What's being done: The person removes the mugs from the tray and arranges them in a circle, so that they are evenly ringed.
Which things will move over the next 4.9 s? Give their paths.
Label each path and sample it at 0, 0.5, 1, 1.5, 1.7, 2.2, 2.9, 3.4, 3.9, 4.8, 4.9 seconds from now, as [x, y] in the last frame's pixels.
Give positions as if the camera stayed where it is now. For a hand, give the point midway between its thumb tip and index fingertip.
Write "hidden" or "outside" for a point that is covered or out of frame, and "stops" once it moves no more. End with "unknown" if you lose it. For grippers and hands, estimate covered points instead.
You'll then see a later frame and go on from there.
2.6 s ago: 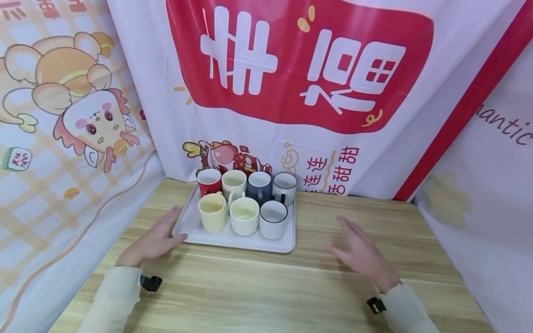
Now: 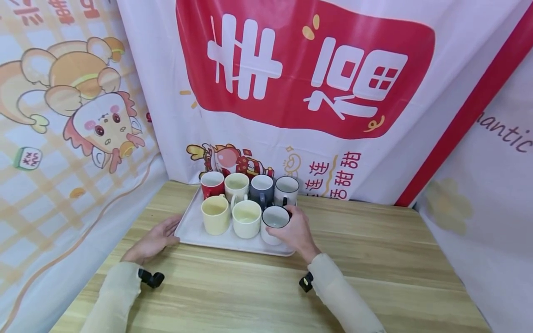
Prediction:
white mug with black rim and handle: [275, 225] [281, 228] [305, 229] [320, 226] stops
right hand: [270, 218] [277, 222] [300, 222] [315, 219] [315, 219] [317, 216] [320, 211] [295, 212] [258, 215] [240, 213] [240, 213]

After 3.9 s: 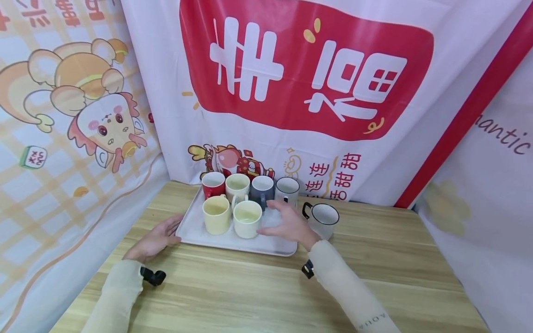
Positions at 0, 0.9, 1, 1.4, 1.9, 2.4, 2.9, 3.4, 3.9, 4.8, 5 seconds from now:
pale cream mug: [247, 219] [247, 219] [247, 219] [249, 221] [257, 225] [290, 213] [344, 199] [367, 213] [359, 231] [354, 229] [354, 229]
right hand: [259, 215] [241, 213] [241, 213] [243, 215] [251, 220] [283, 207] [338, 190] [361, 205] [353, 225] stops

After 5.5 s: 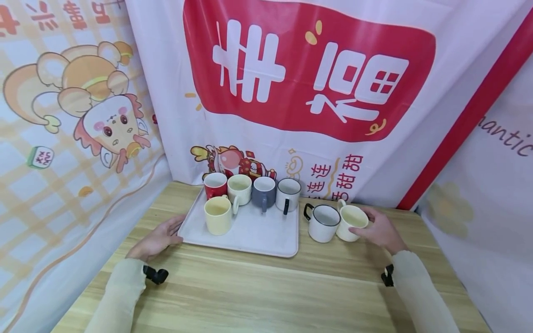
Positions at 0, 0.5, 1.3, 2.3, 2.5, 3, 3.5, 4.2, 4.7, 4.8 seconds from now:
yellow mug: [218, 216] [218, 216] [218, 216] [218, 216] [218, 216] [218, 215] [219, 216] [229, 222] [249, 225] [255, 227]
right hand: [348, 218] [347, 218] [313, 202] [231, 207] [224, 208] [214, 206] [213, 208] [224, 214] [244, 217] [250, 219]

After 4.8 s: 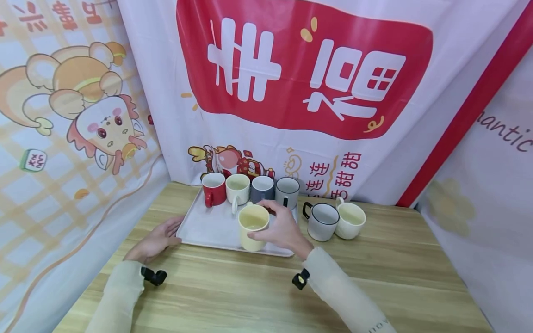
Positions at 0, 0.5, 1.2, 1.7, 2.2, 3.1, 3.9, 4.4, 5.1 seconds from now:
yellow mug: [253, 228] [301, 242] [379, 253] [384, 235] [379, 228] stops
right hand: [248, 220] [295, 234] [373, 244] [379, 227] [376, 220] [374, 217] [324, 204] [282, 206] [276, 203]

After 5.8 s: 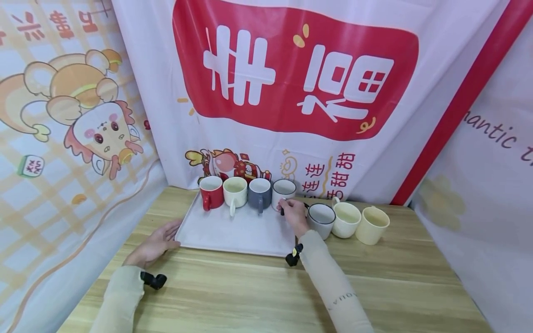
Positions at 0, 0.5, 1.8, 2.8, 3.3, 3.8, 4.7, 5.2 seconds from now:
white mug with black rim and handle: [284, 195] [281, 203] [350, 241] [391, 250] stops
right hand: [276, 201] [277, 205] [369, 245] [409, 257] [407, 255] [399, 228] [282, 206] [259, 205]

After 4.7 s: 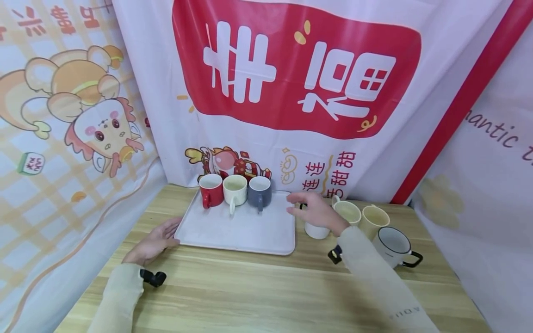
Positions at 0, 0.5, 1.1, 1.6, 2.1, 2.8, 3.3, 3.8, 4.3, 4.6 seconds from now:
dark gray mug: [259, 192] [259, 192] [260, 191] [259, 203] [263, 216] [311, 241] [355, 257] [372, 266] [376, 269] [375, 270]
right hand: [282, 204] [260, 203] [255, 200] [258, 207] [268, 219] [321, 250] [364, 269] [381, 280] stops

